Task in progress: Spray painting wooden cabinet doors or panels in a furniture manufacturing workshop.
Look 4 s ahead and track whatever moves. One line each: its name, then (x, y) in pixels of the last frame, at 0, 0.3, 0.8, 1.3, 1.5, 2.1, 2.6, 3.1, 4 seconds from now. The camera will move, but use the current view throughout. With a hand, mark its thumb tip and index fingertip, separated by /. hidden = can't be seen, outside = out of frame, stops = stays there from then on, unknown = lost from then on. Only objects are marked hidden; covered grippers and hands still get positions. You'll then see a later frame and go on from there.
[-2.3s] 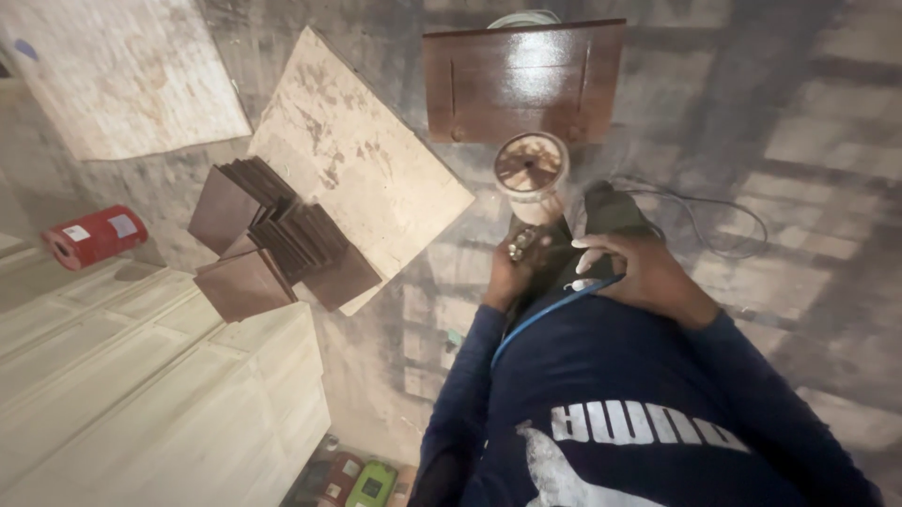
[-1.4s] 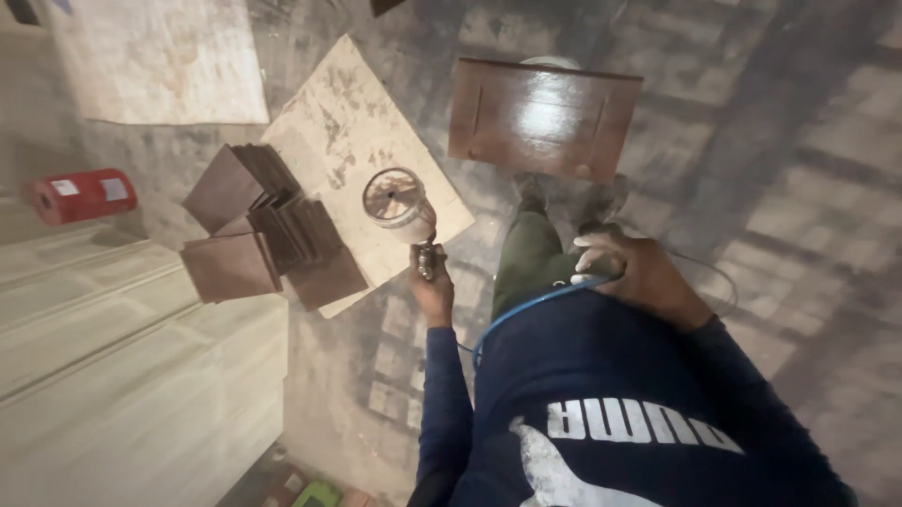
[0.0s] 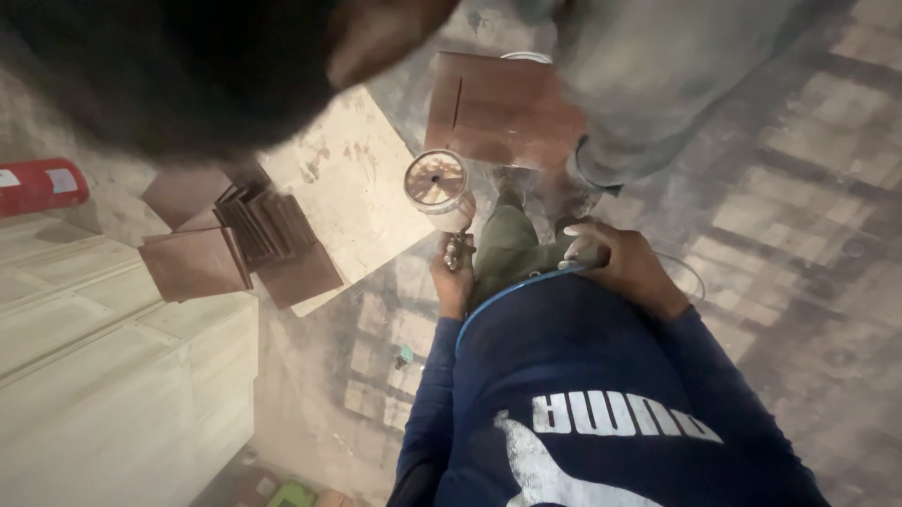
paint spray gun with cup: (447, 207) (452, 207) (456, 139) (550, 89) (487, 90) (516, 127) (429, 141) (432, 154) (459, 174)
blue air hose: (510, 289) (513, 288) (535, 293) (534, 303) (534, 300) (524, 292) (527, 284) stops
left hand: (469, 239)/(460, 230) (471, 238)/(463, 228) (469, 186)/(451, 170) (549, 151)/(543, 129) (499, 151)/(493, 135) (521, 183)/(517, 169) (449, 184)/(441, 170) (454, 195)/(446, 186) (466, 219)/(462, 207)
right hand: (566, 273)/(569, 229) (570, 275)/(572, 233) (578, 280)/(580, 240) (585, 287)/(593, 243) (588, 288)/(596, 242) (570, 276)/(576, 234) (575, 272)/(580, 230) (581, 269)/(584, 227) (580, 266)/(581, 223)

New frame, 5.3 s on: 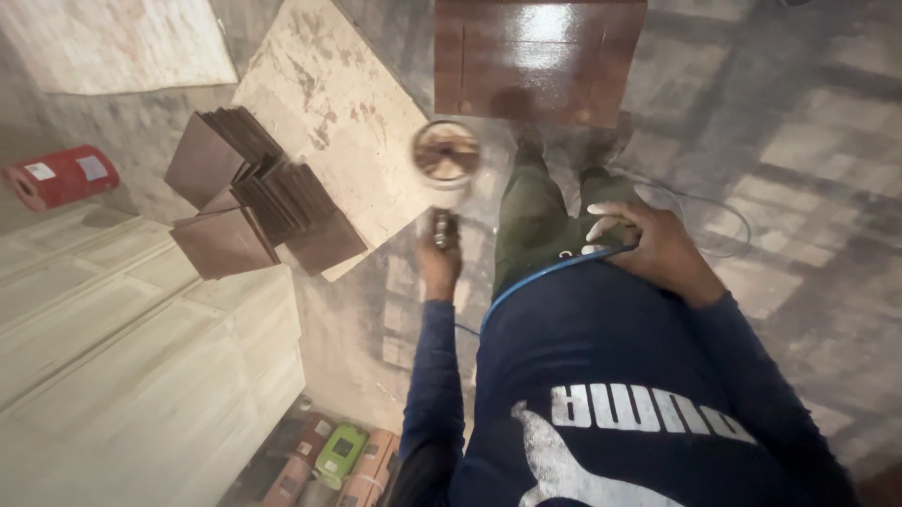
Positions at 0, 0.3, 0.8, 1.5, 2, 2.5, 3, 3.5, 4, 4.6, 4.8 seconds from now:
paint spray gun with cup: (445, 183) (387, 192) (384, 137) (505, 154) (520, 158) (519, 161) (513, 161) (510, 165) (500, 165) (493, 174) (495, 181)
blue air hose: (543, 269) (537, 272) (545, 270) (531, 255) (516, 252) (514, 252) (514, 256) (516, 257) (518, 258) (521, 252) (525, 251)
left hand: (457, 221)/(450, 212) (425, 223)/(405, 210) (436, 171)/(422, 159) (506, 193)/(497, 175) (512, 199)/(505, 179) (510, 202)/(502, 180) (509, 206)/(498, 182) (506, 209)/(492, 186) (503, 210)/(490, 189) (497, 217)/(488, 196) (496, 223)/(488, 202)
right hand: (592, 254)/(592, 209) (587, 256)/(587, 210) (599, 257)/(604, 206) (587, 243)/(586, 195) (584, 240)/(578, 191) (580, 235)/(574, 190) (576, 239)/(571, 193) (577, 241)/(571, 196) (579, 239)/(573, 198) (591, 229)/(583, 186) (590, 226)/(584, 185)

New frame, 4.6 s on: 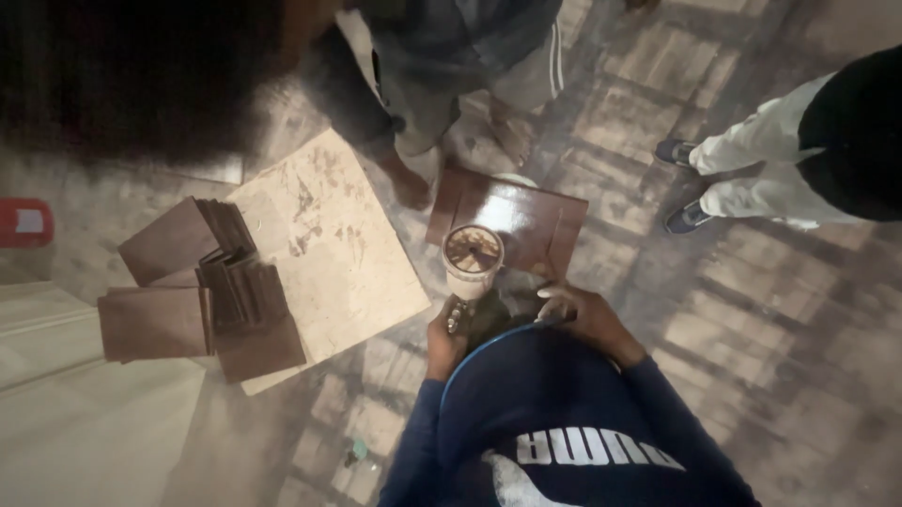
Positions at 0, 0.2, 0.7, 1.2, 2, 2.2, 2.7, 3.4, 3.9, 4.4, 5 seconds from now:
paint spray gun with cup: (469, 275) (471, 280) (467, 297) (467, 302) (472, 201) (526, 188) (418, 176) (443, 210) (515, 238) (452, 240) (434, 243)
blue air hose: (488, 341) (491, 340) (494, 351) (494, 353) (512, 356) (509, 361) (508, 353) (505, 354) (512, 348) stops
left hand: (469, 311)/(462, 293) (467, 315)/(462, 298) (467, 330)/(461, 318) (463, 336)/(458, 319) (474, 246)/(465, 229) (517, 233)/(511, 211) (435, 218)/(422, 204) (456, 250)/(452, 240) (508, 277)/(506, 265) (458, 277)/(454, 269) (441, 278)/(432, 263)
right hand: (547, 326)/(542, 291) (546, 323)/(542, 290) (549, 333)/(542, 301) (550, 340)/(544, 301) (554, 355)/(552, 315) (556, 362)/(557, 319) (557, 352)/(565, 314) (557, 355)/(560, 312) (556, 349)/(558, 307) stops

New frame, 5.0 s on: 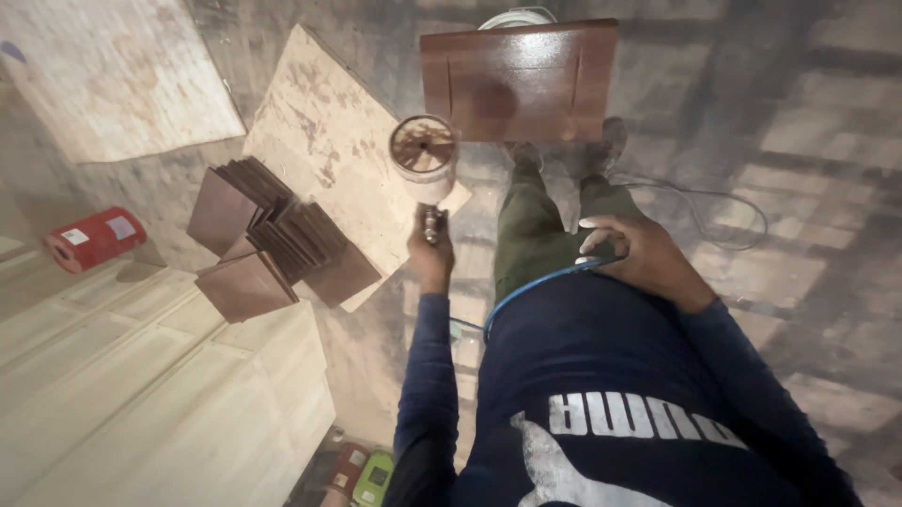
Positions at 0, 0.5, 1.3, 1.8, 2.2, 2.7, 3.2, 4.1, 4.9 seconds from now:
paint spray gun with cup: (427, 177) (463, 176) (447, 181) (365, 229) (395, 216) (357, 211) (385, 204) (415, 245) (389, 207)
blue air hose: (537, 282) (538, 276) (529, 277) (510, 293) (499, 274) (503, 267) (496, 263) (485, 282) (504, 269)
left hand: (447, 214)/(433, 200) (473, 218)/(467, 206) (465, 224)/(455, 211) (401, 250)/(380, 243) (424, 241)/(402, 232) (392, 234)/(370, 227) (420, 229)/(399, 219) (422, 236)/(403, 234) (426, 230)/(404, 222)
right hand: (589, 269)/(585, 221) (591, 265)/(589, 218) (585, 268)/(578, 220) (568, 270)/(557, 227) (561, 256)/(549, 217) (572, 248)/(557, 215) (567, 232)/(557, 200) (567, 244)/(560, 208) (571, 247)/(562, 211)

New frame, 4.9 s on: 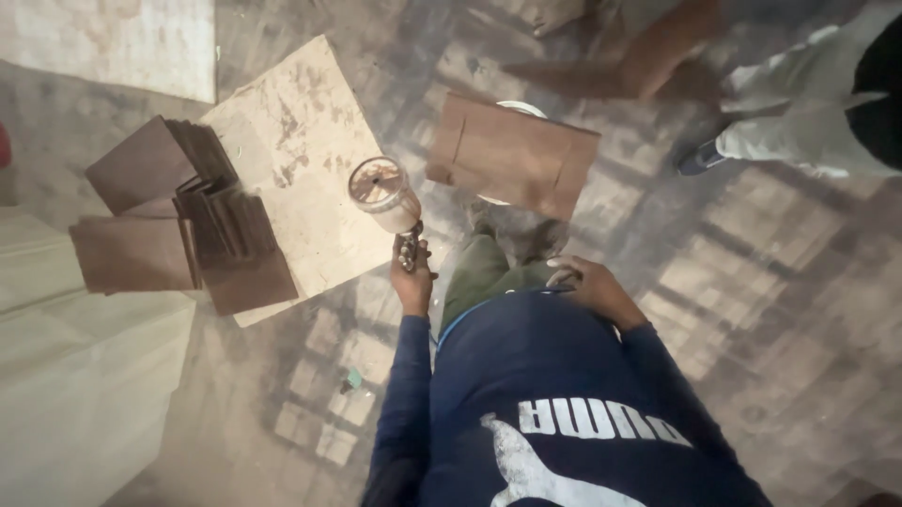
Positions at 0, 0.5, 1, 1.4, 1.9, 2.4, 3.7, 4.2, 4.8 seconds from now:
paint spray gun with cup: (395, 211) (480, 135) (496, 117) (414, 125) (478, 145) (496, 174) (414, 176) (459, 183) (504, 205)
blue air hose: (486, 300) (505, 301) (502, 308) (503, 302) (503, 300) (501, 298) (514, 295) stops
left hand: (423, 243)/(401, 230) (478, 184)/(468, 163) (492, 173)/(486, 165) (428, 175)/(413, 152) (477, 197)/(471, 184) (489, 221)/(489, 207) (429, 217)/(415, 201) (462, 228)/(456, 214) (495, 247)/(491, 230)
right hand: (553, 296)/(550, 264) (558, 308)/(562, 274) (568, 317)/(571, 277) (566, 306)/(572, 271) (564, 306)/(568, 269) (561, 301)/(562, 266) (571, 300)/(574, 265) stops

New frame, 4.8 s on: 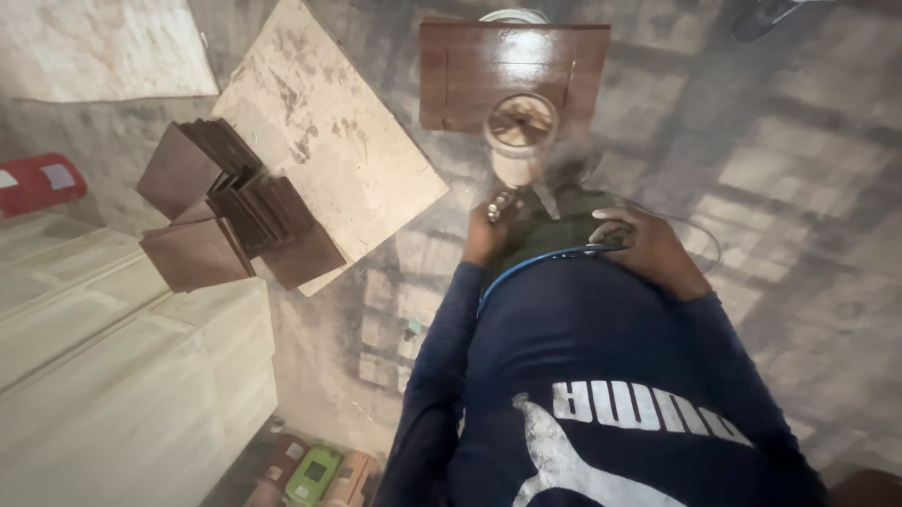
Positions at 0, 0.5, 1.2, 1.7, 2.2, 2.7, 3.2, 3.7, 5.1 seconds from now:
paint spray gun with cup: (516, 158) (441, 162) (383, 179) (394, 183) (425, 163) (426, 168) (429, 168) (427, 164) (417, 185)
blue air hose: (533, 261) (536, 259) (541, 257) (514, 241) (517, 220) (535, 210) (527, 197) (532, 182) (518, 208)
left hand: (513, 206)/(506, 188) (457, 204)/(445, 189) (410, 218)/(390, 204) (422, 216)/(409, 208) (448, 201)/(428, 187) (446, 202)/(427, 189) (450, 205)/(431, 191) (452, 199)/(431, 186) (446, 217)/(426, 204)
right hand: (595, 254)/(595, 216) (601, 253)/(601, 212) (605, 250)/(603, 207) (581, 233)/(574, 192) (602, 209)/(602, 184) (632, 224)/(638, 217) (626, 210)/(632, 209) (620, 197)/(627, 194) (620, 206)/(621, 198)

